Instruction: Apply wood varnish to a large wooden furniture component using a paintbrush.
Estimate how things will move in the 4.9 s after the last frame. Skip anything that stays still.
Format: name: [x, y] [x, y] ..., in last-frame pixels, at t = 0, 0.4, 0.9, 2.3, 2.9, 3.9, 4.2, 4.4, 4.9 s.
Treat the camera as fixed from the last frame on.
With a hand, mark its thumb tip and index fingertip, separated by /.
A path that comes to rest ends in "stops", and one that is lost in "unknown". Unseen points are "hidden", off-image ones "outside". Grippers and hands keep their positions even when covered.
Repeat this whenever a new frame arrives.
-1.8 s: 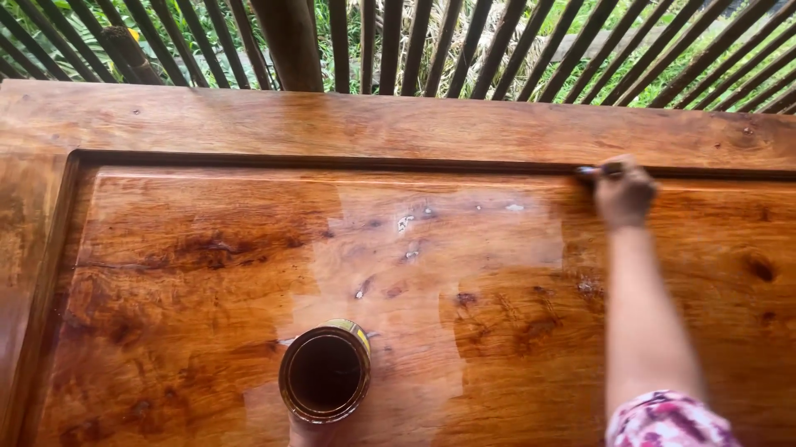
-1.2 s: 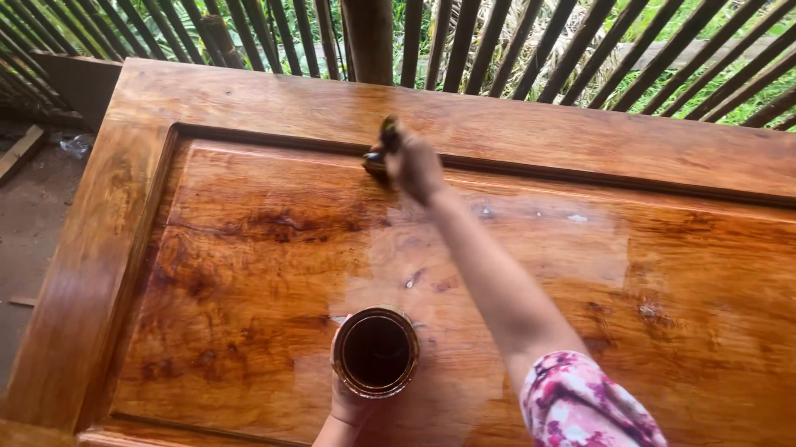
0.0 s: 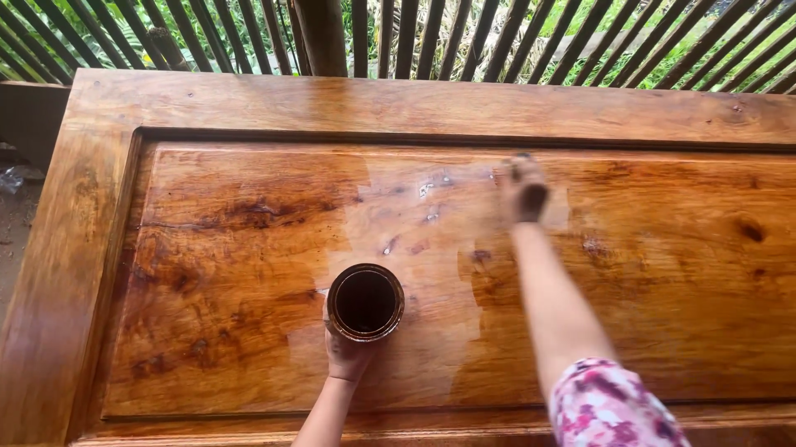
open green and yellow varnish can: [364, 303] [357, 312] [358, 284] [367, 294] [348, 291] [331, 278] [331, 286] [333, 292] [327, 300]
blue-handled paintbrush with yellow tip: [520, 169] [514, 165] [505, 179] [389, 290] [363, 316] [503, 194] [457, 158] [430, 145] [466, 148]
left hand: [392, 322]/[337, 290] [380, 337]/[324, 307] [377, 310]/[317, 284] [387, 327]/[319, 300] [363, 320]/[302, 290] [356, 305]/[291, 273] [358, 303]/[293, 280] [360, 303]/[296, 278] [362, 311]/[306, 279]
right hand: [510, 159]/[510, 163] [522, 154]/[525, 155] [504, 174]/[513, 170] [385, 291]/[386, 277] [368, 312]/[361, 308] [530, 186]/[525, 187] [484, 143]/[479, 150] [445, 126]/[451, 132] [471, 137]/[485, 134]

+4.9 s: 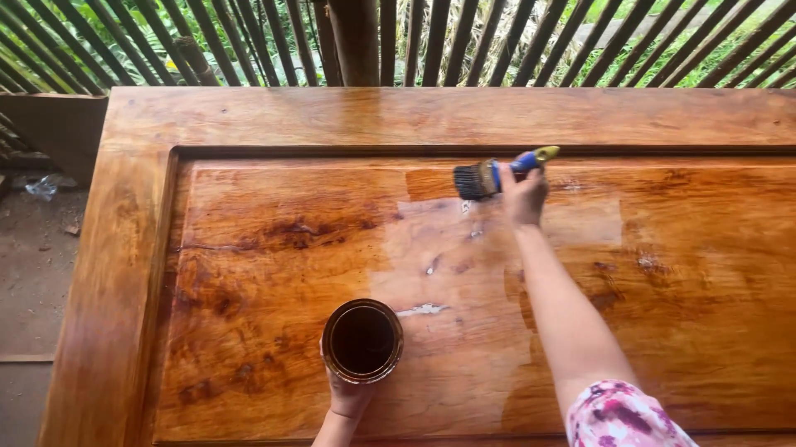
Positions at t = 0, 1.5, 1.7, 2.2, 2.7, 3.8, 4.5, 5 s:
open green and yellow varnish can: [362, 341] [378, 338] [365, 337] [362, 335] [365, 332] [373, 337] stops
blue-handled paintbrush with yellow tip: [502, 174] [480, 180] [530, 171] [655, 158] [657, 164] [439, 167] [511, 186] [424, 180]
left hand: [398, 351]/[340, 320] [404, 348]/[348, 318] [351, 345]/[353, 311] [334, 340]/[358, 312] [328, 333]/[361, 310] [395, 345]/[342, 319] [392, 348]/[334, 323] [391, 348]/[335, 326]
right hand: [507, 163]/[523, 159] [479, 179]/[487, 173] [528, 165]/[535, 165] [642, 154]/[655, 151] [636, 157]/[642, 160] [438, 159]/[449, 156] [505, 177]/[510, 176] [425, 168]/[430, 166]

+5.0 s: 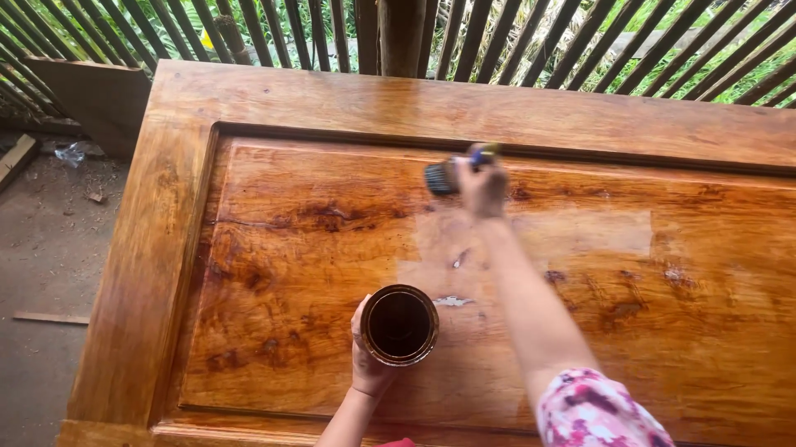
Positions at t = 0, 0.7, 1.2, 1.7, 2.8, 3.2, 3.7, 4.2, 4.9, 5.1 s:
open green and yellow varnish can: [399, 325] [395, 321] [396, 316] [404, 352] [425, 403] [424, 401] [417, 384] [440, 363] [482, 339] [476, 327]
blue-handled paintbrush with yellow tip: [460, 170] [656, 185] [512, 265] [550, 344] [434, 444] [430, 437] [459, 414] [476, 407] [604, 351] [642, 275]
left hand: [414, 334]/[363, 307] [414, 332]/[367, 298] [412, 334]/[365, 308] [427, 381]/[366, 343] [431, 428]/[375, 394] [425, 420]/[374, 389] [418, 404]/[367, 374] [439, 385]/[394, 350] [477, 363]/[441, 331] [486, 360]/[435, 324]
right hand: [462, 158]/[467, 156] [651, 179]/[655, 181] [537, 260]/[537, 260] [594, 344]/[578, 345] outside/[435, 432] [419, 439]/[423, 428] [460, 419]/[469, 410] [479, 414]/[487, 404] [610, 349]/[613, 339] [678, 266]/[668, 267]

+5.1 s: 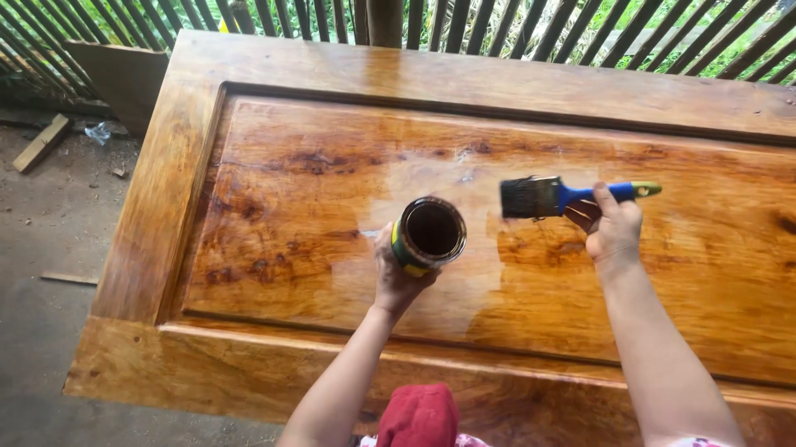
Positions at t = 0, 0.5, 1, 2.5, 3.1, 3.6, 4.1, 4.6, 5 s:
open green and yellow varnish can: [428, 235] [392, 259] [376, 277] stops
blue-handled paintbrush with yellow tip: [570, 196] [555, 160] [640, 162] [513, 164] [623, 139] [586, 138] [595, 122] [673, 115] [579, 115]
left hand: [438, 267]/[392, 226] [419, 269]/[376, 239] [413, 289]/[390, 256] [418, 288]/[392, 251] [420, 286]/[393, 249] stops
right hand: [596, 185]/[591, 189] [573, 149]/[573, 156] [639, 153]/[656, 153] [512, 161]/[518, 159] [622, 136]/[625, 137] [590, 129]/[597, 132] [604, 114]/[611, 114] [660, 111]/[673, 108] [581, 108]/[591, 109]

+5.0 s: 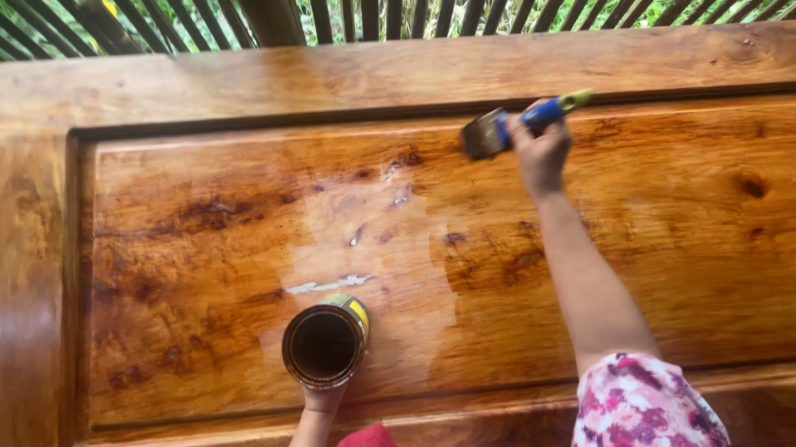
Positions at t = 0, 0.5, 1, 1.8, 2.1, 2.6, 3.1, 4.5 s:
open green and yellow varnish can: [326, 341] [327, 338] [343, 321] [345, 348] [334, 344] stops
blue-handled paintbrush with yellow tip: [517, 125] [667, 182] [496, 237] [417, 402] [404, 408] [428, 434] [419, 426] [422, 416]
left hand: [368, 354]/[328, 319] [371, 353]/[336, 321] [372, 366]/[302, 340] [352, 420]/[284, 378] [276, 421]/[240, 381] outside [57, 414]/[57, 407] outside
right hand: [518, 117]/[530, 117] [652, 177]/[667, 179] [502, 228]/[510, 224] [448, 399]/[450, 385] [433, 411]/[437, 398] [460, 444]/[459, 431] [450, 441]/[450, 431] [456, 428]/[452, 416]

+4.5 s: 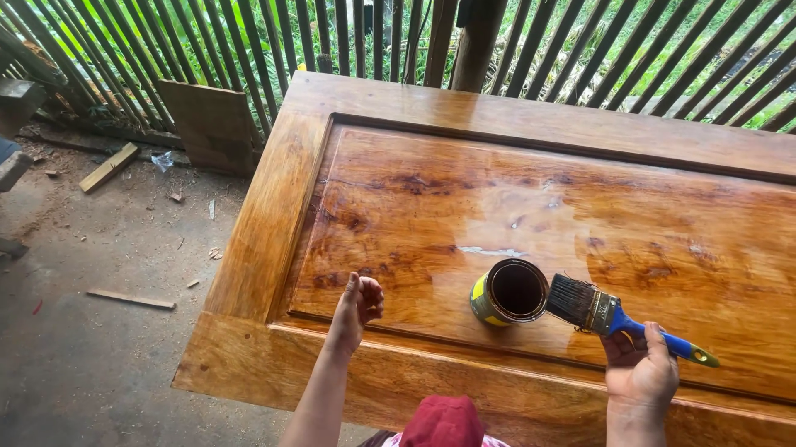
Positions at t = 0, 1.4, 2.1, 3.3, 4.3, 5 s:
open green and yellow varnish can: [509, 293] [500, 303] [439, 289] [442, 265] [393, 263] [369, 268]
blue-handled paintbrush with yellow tip: [619, 322] [522, 297] [443, 293] [517, 248] [648, 208] [543, 172]
left hand: [355, 275]/[374, 292] [493, 341]/[481, 273] [437, 326]/[413, 266] [434, 293]/[411, 240] [418, 280]/[379, 237] [398, 280]/[362, 241]
right hand: [656, 326]/[649, 322] [519, 301]/[525, 292] [441, 298]/[440, 286] [519, 247]/[519, 238] [653, 194]/[654, 202] [552, 160]/[551, 169]

